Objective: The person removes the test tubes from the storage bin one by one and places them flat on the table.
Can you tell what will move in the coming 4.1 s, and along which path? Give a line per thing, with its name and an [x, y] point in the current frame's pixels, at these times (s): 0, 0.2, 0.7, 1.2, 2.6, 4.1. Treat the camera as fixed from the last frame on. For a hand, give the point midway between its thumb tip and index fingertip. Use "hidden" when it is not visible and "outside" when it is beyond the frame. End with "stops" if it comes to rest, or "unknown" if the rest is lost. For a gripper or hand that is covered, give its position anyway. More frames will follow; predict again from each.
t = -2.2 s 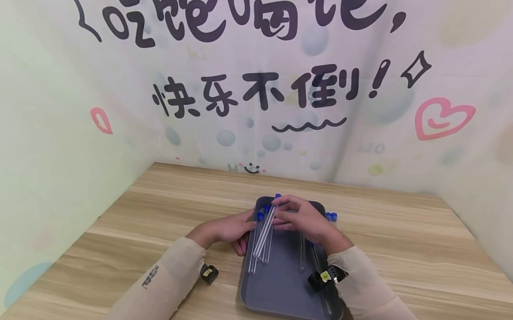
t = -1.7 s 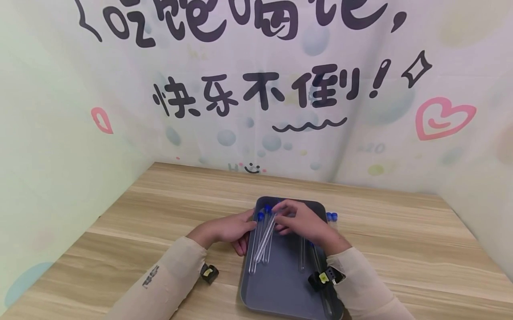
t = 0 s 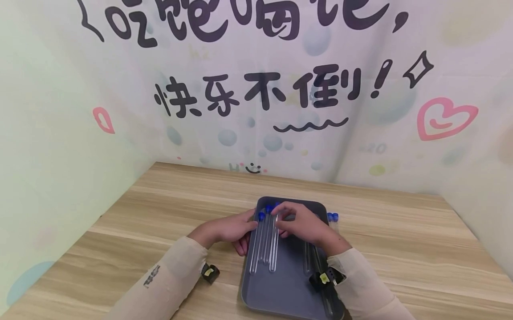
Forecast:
clear test tube with blue cap: [274, 238] [276, 238] [279, 234] [281, 227] [292, 216] [333, 219]
right hand: [273, 219] [273, 220] [275, 216] [279, 212] [289, 199] [327, 200]

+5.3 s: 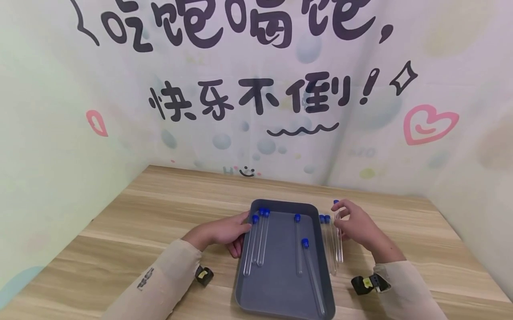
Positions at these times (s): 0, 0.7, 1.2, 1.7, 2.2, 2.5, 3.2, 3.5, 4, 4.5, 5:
clear test tube with blue cap: [337, 232] [337, 241] stops
right hand: [332, 216] [332, 222] [332, 225] [332, 225] [333, 220] [330, 216] [319, 212] [316, 211] [298, 209] [278, 208] [266, 212]

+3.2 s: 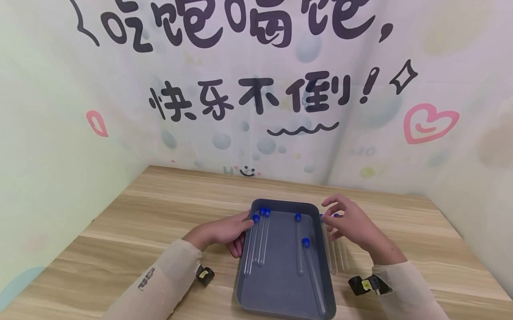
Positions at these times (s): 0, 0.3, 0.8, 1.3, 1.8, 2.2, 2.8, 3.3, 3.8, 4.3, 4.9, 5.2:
right hand: [320, 211] [316, 210] [298, 208] [278, 207] [266, 212] [266, 216] [269, 214] [269, 215] stops

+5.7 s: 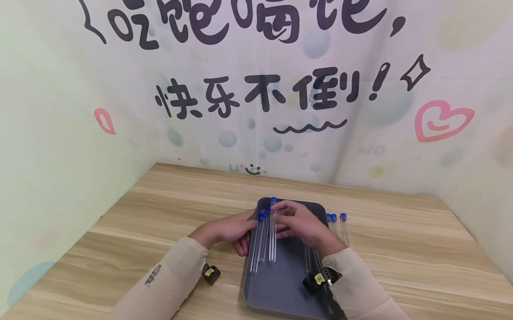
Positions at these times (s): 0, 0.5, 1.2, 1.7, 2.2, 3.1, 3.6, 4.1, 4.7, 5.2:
clear test tube with blue cap: [273, 230] [275, 223] [280, 218] [283, 212] [296, 209] [321, 219] [333, 220] [340, 223] [346, 226] [353, 228]
right hand: [272, 213] [272, 210] [276, 204] [280, 198] [292, 194] [317, 205] [328, 205] [334, 208] [340, 211] [347, 214]

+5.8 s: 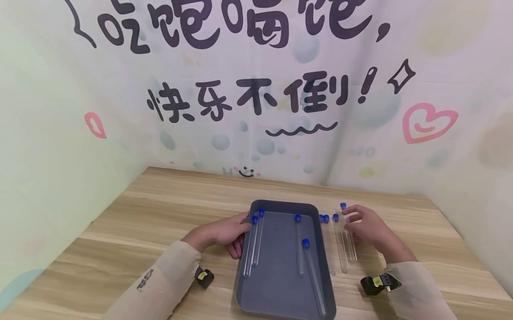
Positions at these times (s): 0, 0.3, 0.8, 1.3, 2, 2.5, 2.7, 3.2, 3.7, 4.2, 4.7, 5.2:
clear test tube with blue cap: [349, 233] [346, 236] [348, 239] [347, 239] [339, 242] stops
right hand: [342, 220] [340, 223] [341, 225] [340, 225] [341, 216] [332, 210] [326, 208] [318, 206] [314, 208] [310, 210] [305, 212] [298, 208]

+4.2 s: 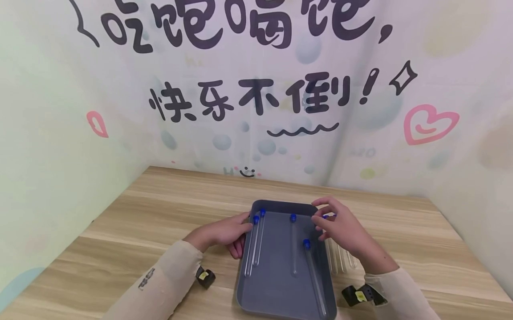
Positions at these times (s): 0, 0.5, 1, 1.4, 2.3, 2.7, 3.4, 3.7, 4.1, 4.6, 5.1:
right hand: [311, 210] [307, 212] [299, 208] [290, 207] [269, 203] [264, 205] [264, 215] [264, 217] [263, 220] stops

